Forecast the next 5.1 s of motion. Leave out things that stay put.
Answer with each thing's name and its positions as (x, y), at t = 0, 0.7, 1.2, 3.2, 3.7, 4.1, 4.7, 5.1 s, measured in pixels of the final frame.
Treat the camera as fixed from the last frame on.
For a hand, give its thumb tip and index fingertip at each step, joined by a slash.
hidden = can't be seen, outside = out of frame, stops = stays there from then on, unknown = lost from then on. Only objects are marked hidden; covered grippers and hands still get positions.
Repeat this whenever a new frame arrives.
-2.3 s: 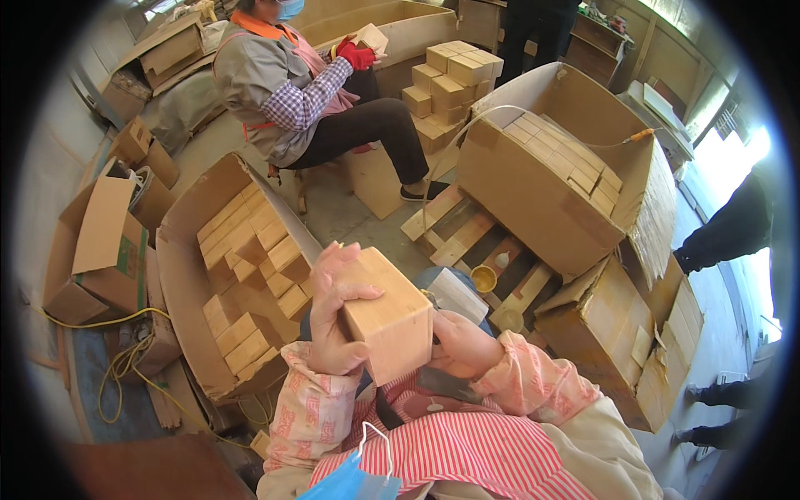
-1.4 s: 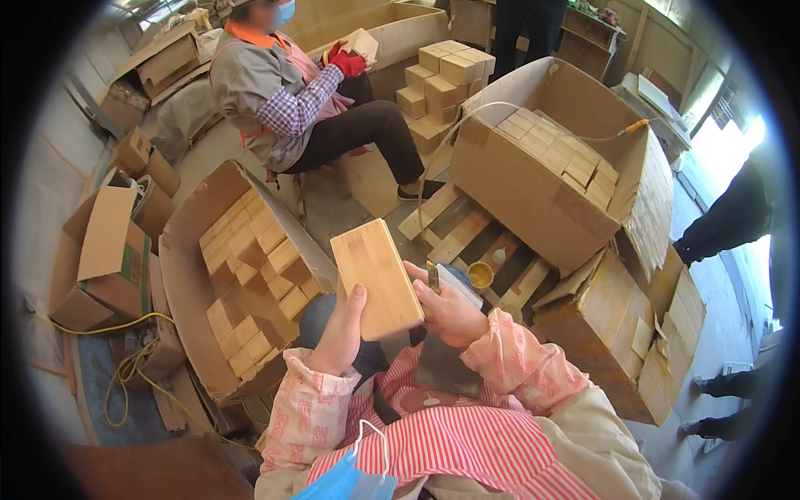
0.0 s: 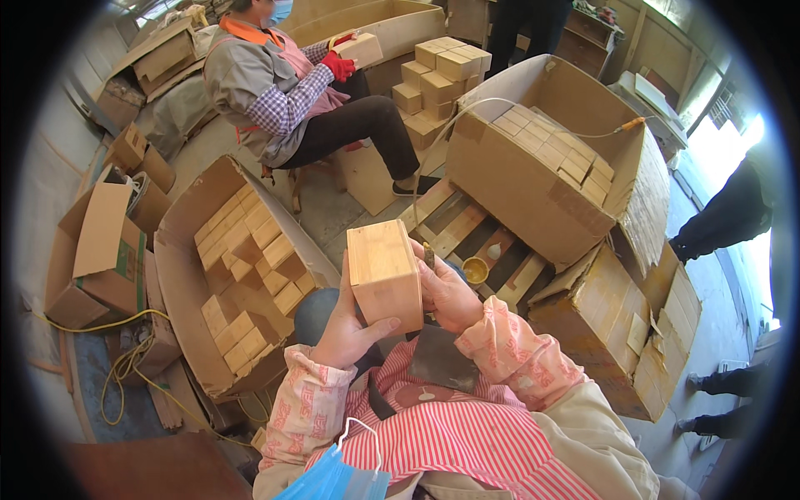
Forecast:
small wooden box: (385, 275) (381, 285) (360, 275) (242, 301) (234, 305) stops
small metal scraper knife: (429, 256) (430, 260) (432, 265) (393, 253) (394, 252) (393, 256) stops
left hand: (395, 323)/(349, 254) (401, 330)/(343, 254) (393, 325)/(383, 286) (251, 321)/(236, 309) (247, 297)/(231, 285) (258, 279)/(252, 281) (254, 293)/(242, 274) (249, 295)/(237, 272)
right hand: (413, 260)/(400, 242) (411, 271)/(398, 246) (422, 270)/(398, 275) (381, 269)/(375, 257) (381, 270)/(374, 258) (380, 273)/(374, 261) (377, 275)/(371, 264) (375, 275)/(367, 264)

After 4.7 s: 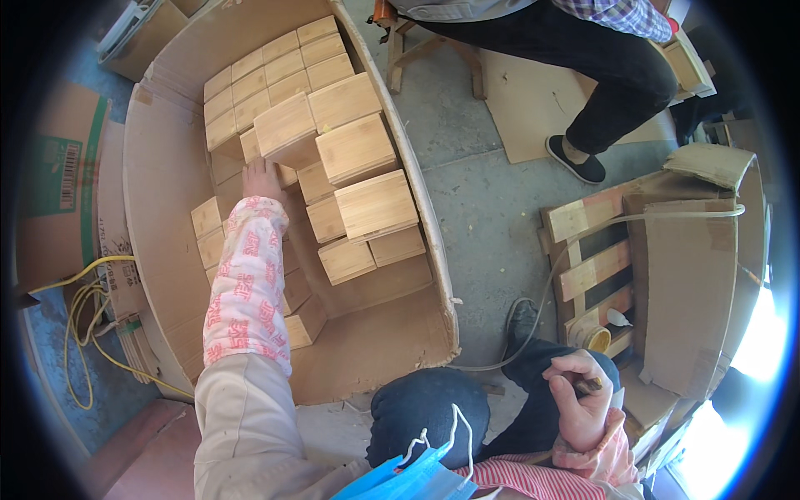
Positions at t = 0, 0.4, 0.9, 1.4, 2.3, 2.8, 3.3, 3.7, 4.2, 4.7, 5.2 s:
small wooden box: (282, 175) (279, 182) (203, 280) outside outside outside outside outside (563, 466) (574, 463) (570, 452)
small metal scraper knife: (588, 385) (589, 390) (607, 407) (645, 460) (621, 449) (609, 467) (597, 474) (574, 487) (606, 475) (585, 471) (591, 454)
left hand: (280, 193)/(269, 160) (274, 203)/(261, 163) (224, 274)/(170, 231) (491, 455)/(431, 494) (530, 480)/(555, 421) (524, 441)/(547, 402) (533, 443)/(558, 416) (534, 411)/(560, 409) (533, 397)/(536, 348) (540, 400)/(526, 348) (535, 389)/(521, 340)
right hand: (550, 381)/(553, 364) (550, 386)/(553, 370) (569, 403)/(574, 396) (617, 471)/(614, 452) (580, 497)/(641, 391) outside/(636, 421) outside/(618, 442) outside/(591, 475) (569, 478)/(599, 469) (574, 464)/(593, 457) (577, 451)/(588, 442)

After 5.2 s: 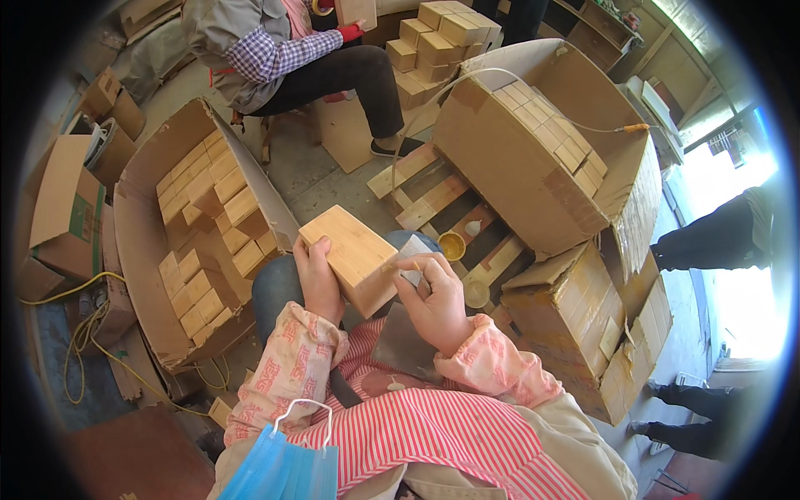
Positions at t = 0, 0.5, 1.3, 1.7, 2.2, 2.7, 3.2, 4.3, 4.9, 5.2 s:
small metal scraper knife: (424, 286) (420, 291) (396, 268) (396, 255) (393, 265) (386, 258) (386, 269) (366, 287) (386, 266) (407, 287)
right hand: (397, 283)/(400, 269) (418, 290)/(424, 289) (414, 283)/(400, 263) (410, 272)/(401, 255) (412, 280)/(400, 261) (399, 277)/(386, 260) (404, 283)/(389, 263) (393, 295)/(374, 279) (403, 279)/(389, 264) (398, 305)/(396, 279)

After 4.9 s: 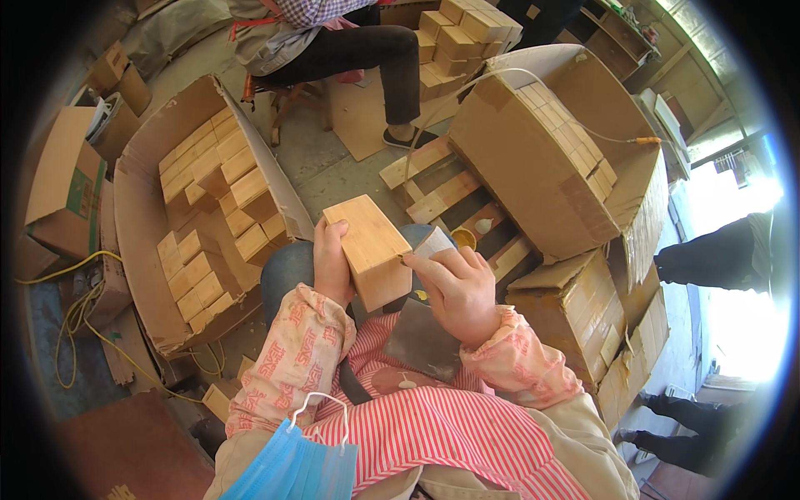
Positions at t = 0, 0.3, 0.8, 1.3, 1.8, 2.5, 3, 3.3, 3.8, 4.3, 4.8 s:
small wooden box: (370, 250) (368, 252) (367, 255) (362, 250) (360, 255) (361, 251) (366, 254) (364, 256) (365, 233) (365, 226) (342, 249)
small metal scraper knife: (406, 260) (426, 283) (433, 325) (397, 240) (386, 233) (406, 240) (454, 296) (455, 253) (431, 240) (409, 229) (431, 246)
dark sandpaper sheet: (424, 341) (424, 341) (424, 341) (424, 341) (424, 341) (424, 341) (460, 333) (420, 347) stops
left hand: (341, 223)/(347, 209) (340, 223)/(345, 210) (341, 225)/(345, 206) (341, 228)/(343, 204) (341, 227)/(344, 204) (343, 227)/(343, 206) (344, 226)/(351, 206) (340, 232)/(339, 206) (384, 288)/(323, 193) (374, 280)/(321, 199) (347, 305)/(307, 243)
right hand: (423, 275)/(411, 259) (416, 301)/(415, 274) (437, 331)/(435, 297) (392, 272)/(392, 236) (380, 271)/(399, 241) (391, 272)/(416, 243) (440, 323)/(458, 298) (433, 264)/(418, 274) (387, 243)/(369, 235) (395, 235)/(386, 213) (385, 258)/(400, 213)

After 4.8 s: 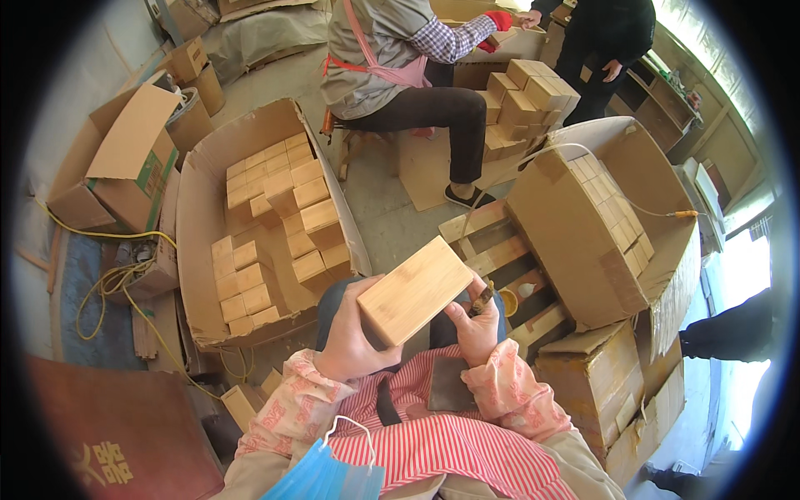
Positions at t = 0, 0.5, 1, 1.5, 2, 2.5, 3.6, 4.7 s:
small wooden box: (415, 290) (340, 257) (224, 203) (251, 222) (246, 234) stops
small wooden box: (260, 205) (260, 205) (260, 205) (260, 205) (260, 205) (260, 206) (237, 193) (453, 294)
small metal scraper knife: (481, 300) (471, 297) (465, 294) (447, 292) (437, 286) (435, 287) (435, 282) (482, 255)
left hand: (401, 339)/(379, 279) (354, 304)/(323, 257) (227, 237)/(208, 211) (243, 248)/(241, 224) (255, 259)/(246, 235) (266, 227)/(258, 205) (229, 224)/(216, 197) (416, 287)/(411, 270)
right hand: (440, 304)/(458, 267) (438, 305)/(453, 269) (438, 308)/(448, 279) (425, 306)/(443, 283) (413, 300)/(431, 282) (411, 300)/(424, 284) (410, 291)/(416, 290) (466, 252)/(456, 241)

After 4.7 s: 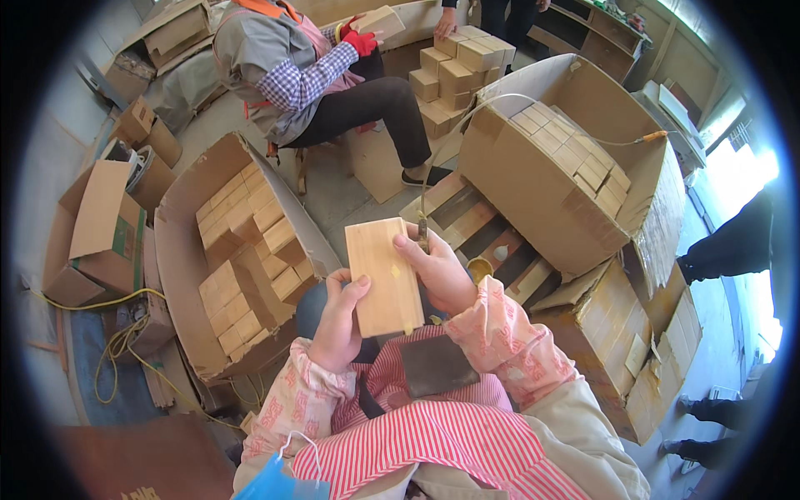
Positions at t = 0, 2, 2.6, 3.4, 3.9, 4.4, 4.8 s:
small metal scraper knife: (422, 231) (414, 278) (402, 259) (417, 274) (428, 284) (418, 282) (417, 285)
left hand: (358, 279)/(358, 264) (353, 250)/(376, 252) (351, 250)/(379, 252) (354, 257)/(371, 259) stops
right hand: (400, 233)/(396, 224) (434, 293)/(422, 275) (421, 277)/(405, 259) (433, 286)/(421, 270) (435, 283)/(431, 283) (437, 294)/(421, 279) (437, 299)/(419, 282)

